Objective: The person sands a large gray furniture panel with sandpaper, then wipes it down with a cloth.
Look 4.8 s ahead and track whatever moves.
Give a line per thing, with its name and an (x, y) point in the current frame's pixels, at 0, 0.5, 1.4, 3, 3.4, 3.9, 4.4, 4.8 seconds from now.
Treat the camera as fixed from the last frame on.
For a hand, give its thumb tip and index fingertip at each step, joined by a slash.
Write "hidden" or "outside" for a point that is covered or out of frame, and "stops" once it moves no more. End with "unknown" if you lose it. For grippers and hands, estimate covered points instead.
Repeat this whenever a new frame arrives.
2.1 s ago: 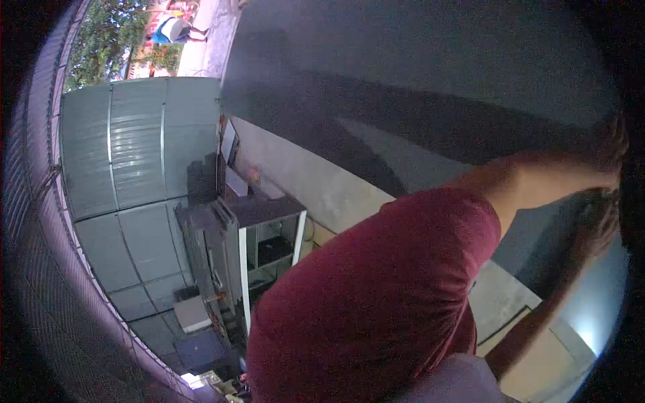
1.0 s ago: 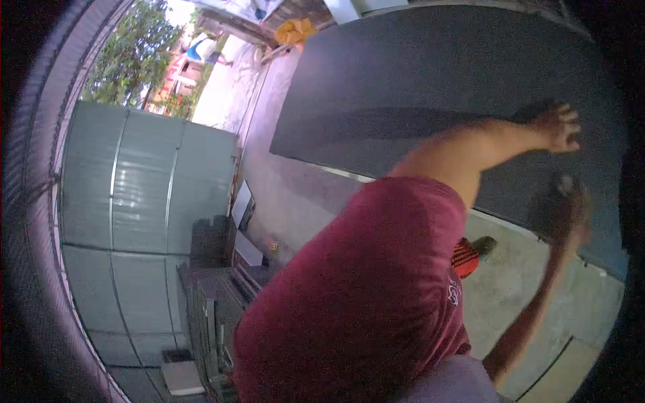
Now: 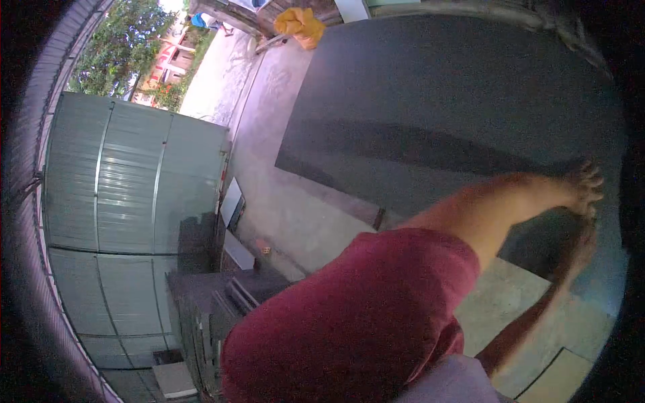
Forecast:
crumpled off-white cloth: (589, 216) (623, 219) (559, 89) hidden (535, 142) (512, 187) (509, 202) (398, 172)
left hand: (595, 211)/(605, 192) (456, 105)/(462, 87) (490, 99)/(490, 79) (499, 106)/(502, 86) (498, 106)/(501, 88) (484, 143)/(492, 123) (409, 147)/(419, 130) (401, 139)/(408, 130)

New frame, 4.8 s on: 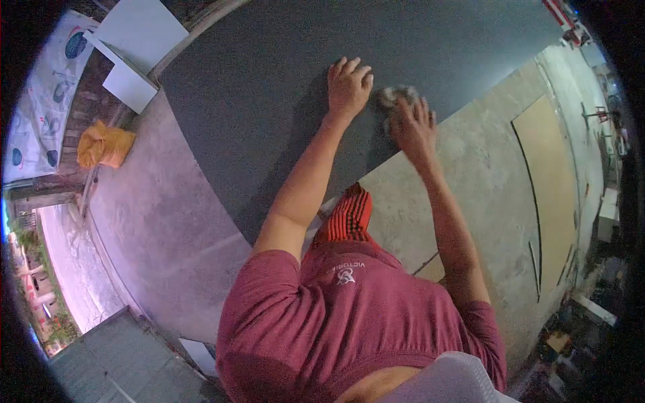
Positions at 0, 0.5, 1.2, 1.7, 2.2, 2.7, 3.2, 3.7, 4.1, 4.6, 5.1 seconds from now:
crumpled off-white cloth: (397, 100) (327, 161) (256, 203) (211, 144) (218, 91) (326, 38) (209, 24) (178, 41) outside (420, 39) (375, 39)
left hand: (370, 75)/(367, 65) (356, 75)/(357, 62) (218, 84)/(214, 67) (202, 78)/(196, 63) (200, 74)/(199, 61) (185, 48)/(189, 39) (183, 43)/(190, 41) (166, 38)/(176, 38) stops
right hand: (391, 122)/(397, 99) (337, 180)/(338, 152) (272, 214)/(255, 199) (218, 158)/(213, 140) (225, 108)/(226, 87) (313, 43)/(324, 31) (211, 35)/(212, 25) (183, 44)/(185, 38) outside (415, 35)/(432, 40) (372, 30)/(388, 34)

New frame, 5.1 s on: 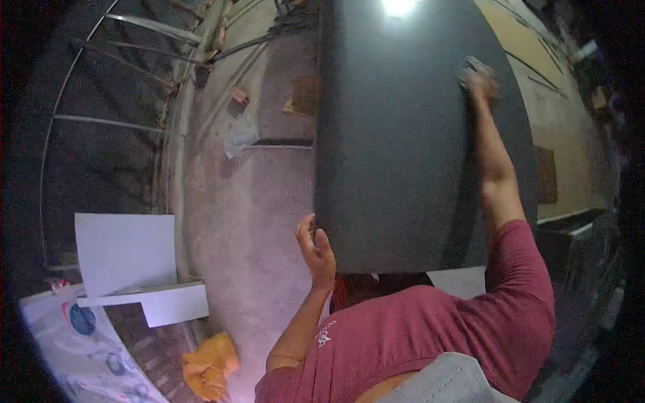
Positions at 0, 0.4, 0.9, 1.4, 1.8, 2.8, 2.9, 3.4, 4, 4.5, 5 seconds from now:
crumpled off-white cloth: (474, 73) (328, 154) (466, 247) (529, 235) (527, 254) (512, 230) (513, 226) (513, 181) (502, 77) (474, 67) (470, 15)
left hand: (320, 230)/(313, 216) (311, 241)/(307, 220) (341, 231)/(316, 211) (321, 220)/(308, 208) (315, 227)/(302, 218) (514, 151)/(504, 135) (513, 148)/(502, 133) (502, 123)/(490, 110) (488, 53)/(473, 41) unknown
right hand: (474, 67)/(472, 61) (330, 171)/(326, 150) (460, 262)/(470, 246) (533, 237)/(543, 226) (527, 259)/(540, 245) (511, 234)/(515, 219) (512, 229)/(516, 214) (515, 178)/(513, 171) (504, 83)/(504, 75) (478, 64)/(473, 62) (475, 22)/(471, 15)

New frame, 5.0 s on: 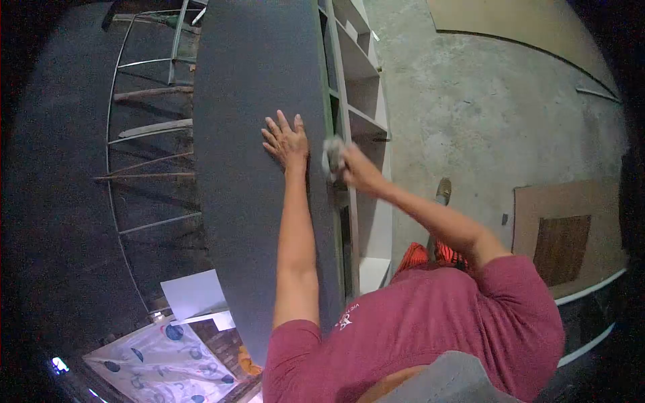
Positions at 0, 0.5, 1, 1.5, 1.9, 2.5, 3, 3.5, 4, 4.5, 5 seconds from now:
crumpled off-white cloth: (334, 156) (338, 95) (326, 77) (330, 49) outside outside outside outside outside outside outside
right hand: (346, 169)/(337, 151) (348, 110)/(340, 98) (336, 74)/(326, 62) (336, 51)/(328, 41) outside outside outside outside outside outside outside

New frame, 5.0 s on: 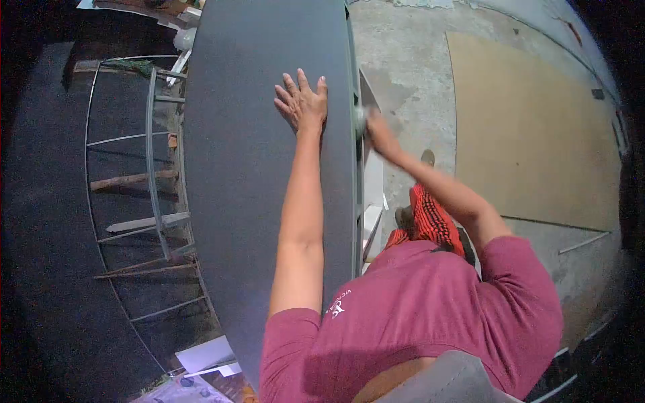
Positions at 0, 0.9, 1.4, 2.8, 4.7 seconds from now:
crumpled off-white cloth: (361, 120) (375, 151) (366, 41) (341, 54) (330, 109)
right hand: (368, 134)/(360, 117) (385, 155)/(378, 148) (375, 55)/(369, 44) (356, 67)/(351, 58) (336, 102)/(330, 107)

